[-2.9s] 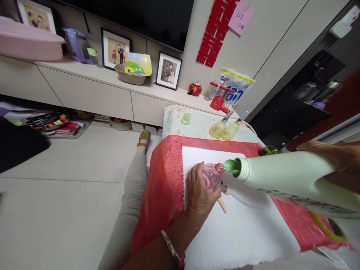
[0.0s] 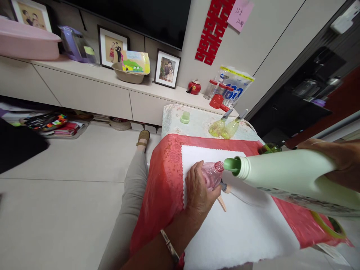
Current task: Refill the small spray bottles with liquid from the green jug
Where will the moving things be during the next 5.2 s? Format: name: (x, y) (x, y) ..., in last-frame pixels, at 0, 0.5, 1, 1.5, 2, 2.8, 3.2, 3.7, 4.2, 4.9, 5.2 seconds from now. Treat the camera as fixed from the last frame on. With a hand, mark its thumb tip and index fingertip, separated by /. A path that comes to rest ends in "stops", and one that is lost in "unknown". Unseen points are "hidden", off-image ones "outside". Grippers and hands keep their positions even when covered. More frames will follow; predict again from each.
large pale green jug: hidden (294, 183) (263, 150) (248, 152) (256, 149) stops
pink translucent spray bottle: (212, 175) (208, 174) (206, 175) (204, 175) (206, 176) (214, 182) stops
grey and peach spray trigger head: (223, 188) (223, 188) (223, 188) (223, 188) (223, 187) outside outside (256, 161) (246, 167) (247, 170) (244, 172)
left hand: (215, 185)/(204, 162) (214, 183)/(201, 161) (215, 180)/(203, 162) (211, 179)/(198, 161) (213, 180)/(200, 162) (216, 191)/(210, 167) (217, 193)/(211, 168) (219, 193)/(212, 168) (221, 195)/(212, 168) stops

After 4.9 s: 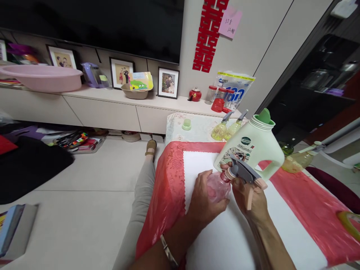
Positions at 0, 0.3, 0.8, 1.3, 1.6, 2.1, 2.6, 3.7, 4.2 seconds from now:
grey and peach spray trigger head: (244, 172) (242, 174) (240, 171) (236, 173) (232, 173) (231, 171) stops
left hand: (224, 200)/(213, 172) (224, 200)/(213, 172) (224, 200)/(212, 172) (225, 198)/(213, 172) (227, 198)/(219, 171) (224, 196)/(223, 173) (225, 196)/(220, 172) stops
right hand: (238, 175)/(229, 164) (237, 176)/(228, 165) (232, 179)/(227, 166) (228, 181)/(226, 169) (224, 179)/(226, 169) (227, 179)/(224, 170) (228, 181)/(224, 173) (225, 183)/(223, 169) (221, 183)/(224, 170)

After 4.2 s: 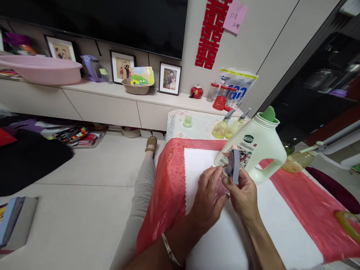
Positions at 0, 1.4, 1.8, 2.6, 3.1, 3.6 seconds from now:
pink translucent spray bottle: (220, 187) (221, 187) (220, 188) (225, 184) (233, 185) (233, 190)
grey and peach spray trigger head: (234, 166) (235, 165) (235, 165) (254, 162) (273, 160) (270, 162)
left hand: (227, 194)/(223, 168) (226, 193)/(222, 167) (227, 194)/(222, 168) (230, 207)/(210, 166) (239, 209)/(230, 170) (240, 212)/(233, 177)
right hand: (223, 180)/(226, 167) (226, 179)/(224, 165) (225, 177)/(225, 166) (242, 172)/(241, 164) (263, 173)/(257, 164) (254, 188)/(249, 166)

